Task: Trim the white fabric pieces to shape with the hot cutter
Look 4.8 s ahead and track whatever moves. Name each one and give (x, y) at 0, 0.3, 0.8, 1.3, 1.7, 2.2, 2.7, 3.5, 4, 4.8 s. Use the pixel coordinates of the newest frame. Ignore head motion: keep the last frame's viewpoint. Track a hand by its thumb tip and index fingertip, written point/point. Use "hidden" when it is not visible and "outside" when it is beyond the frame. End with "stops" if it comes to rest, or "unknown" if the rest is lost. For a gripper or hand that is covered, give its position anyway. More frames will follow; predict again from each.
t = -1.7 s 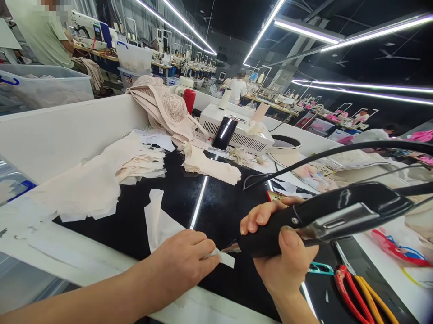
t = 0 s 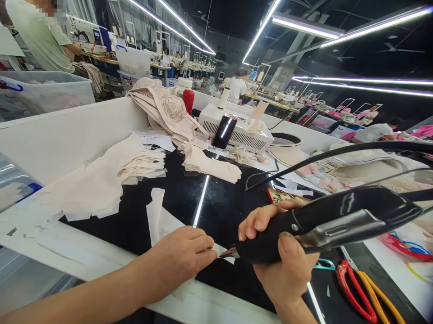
black handheld hot cutter: (326, 225) (344, 232) (346, 232) (344, 231) (350, 240) (358, 267) (347, 268) (315, 223) (302, 215) (289, 200)
white fabric piece: (169, 227) (169, 227) (168, 227) (168, 229) (168, 228) (172, 228) (176, 235) stops
left hand: (203, 251)/(219, 255) (199, 252)/(216, 258) (193, 251)/(213, 249) (188, 261)/(211, 255) (178, 259)/(199, 257) (179, 256)/(202, 255) (215, 313)/(218, 262) (215, 314)/(217, 262) (209, 316)/(217, 265) (207, 315)/(217, 265)
right hand: (279, 228)/(282, 208) (298, 231)/(297, 209) (296, 235)/(298, 214) (292, 234)/(294, 212) (292, 240)/(295, 217) (303, 259)/(304, 232) (296, 263)/(299, 233) (267, 220)/(275, 206) (256, 214)/(266, 203) (248, 202)/(258, 191)

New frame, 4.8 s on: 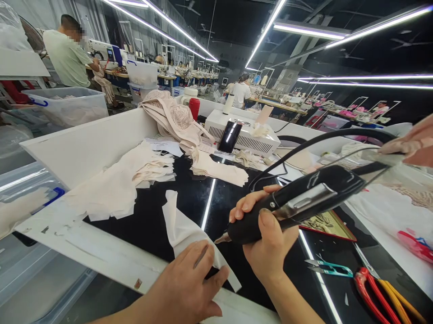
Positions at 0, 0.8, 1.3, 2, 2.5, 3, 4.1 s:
black handheld hot cutter: (296, 200) (300, 194) (322, 182) (366, 226) (386, 256) (363, 251) (359, 251)
white fabric piece: (187, 236) (189, 231) (199, 244) (212, 259) (212, 264) (209, 262) (204, 245)
left hand: (219, 319)/(227, 267) (214, 285)/(221, 258) unknown
right hand: (257, 203)/(266, 192) (258, 200)/(281, 189) (272, 192)/(295, 192) (311, 228)/(317, 205) (327, 255)/(326, 224) (316, 254)/(317, 226) (314, 254)/(316, 226)

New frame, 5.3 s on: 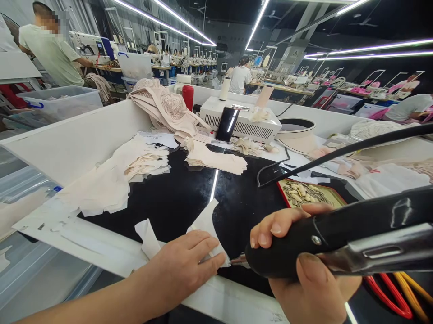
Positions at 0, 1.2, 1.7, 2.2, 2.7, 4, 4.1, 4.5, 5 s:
black handheld hot cutter: (352, 241) (320, 213) (321, 218) (326, 219) (324, 219) (307, 199) (305, 198) (306, 199) (310, 200)
white fabric piece: (200, 231) (202, 241) (203, 240) (207, 234) (206, 238) (208, 243) (208, 243) (207, 261) (197, 269)
left hand: (210, 260)/(222, 257) (217, 269)/(226, 259) (213, 270)/(216, 248) (215, 263)/(218, 247) (212, 263)/(220, 254) (214, 263)/(218, 253) (214, 263)/(219, 253) (210, 252)/(216, 244) (199, 221)/(215, 229)
right hand: (302, 244)/(307, 212) (274, 212)/(289, 194) (277, 221)/(291, 197) (279, 224)/(291, 199) (277, 222)/(291, 199) (262, 202)/(279, 184) (260, 201)/(277, 183) (261, 203)/(277, 184) (266, 207)/(279, 186)

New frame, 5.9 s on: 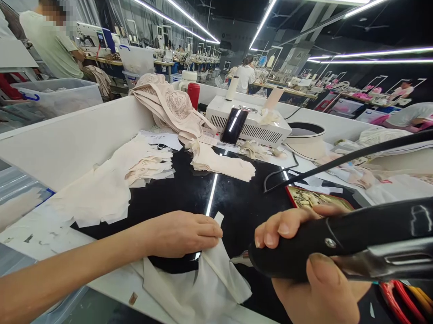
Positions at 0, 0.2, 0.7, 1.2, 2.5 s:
black handheld hot cutter: (359, 245) (351, 245) (350, 244) (357, 243) (337, 226)
left hand: (205, 241)/(215, 248) (205, 241)/(217, 248) (205, 250)/(224, 259) stops
right hand: (311, 244)/(317, 211) (316, 246)/(322, 212) (311, 246)/(320, 213) (315, 243)/(322, 211) (287, 222)/(302, 199)

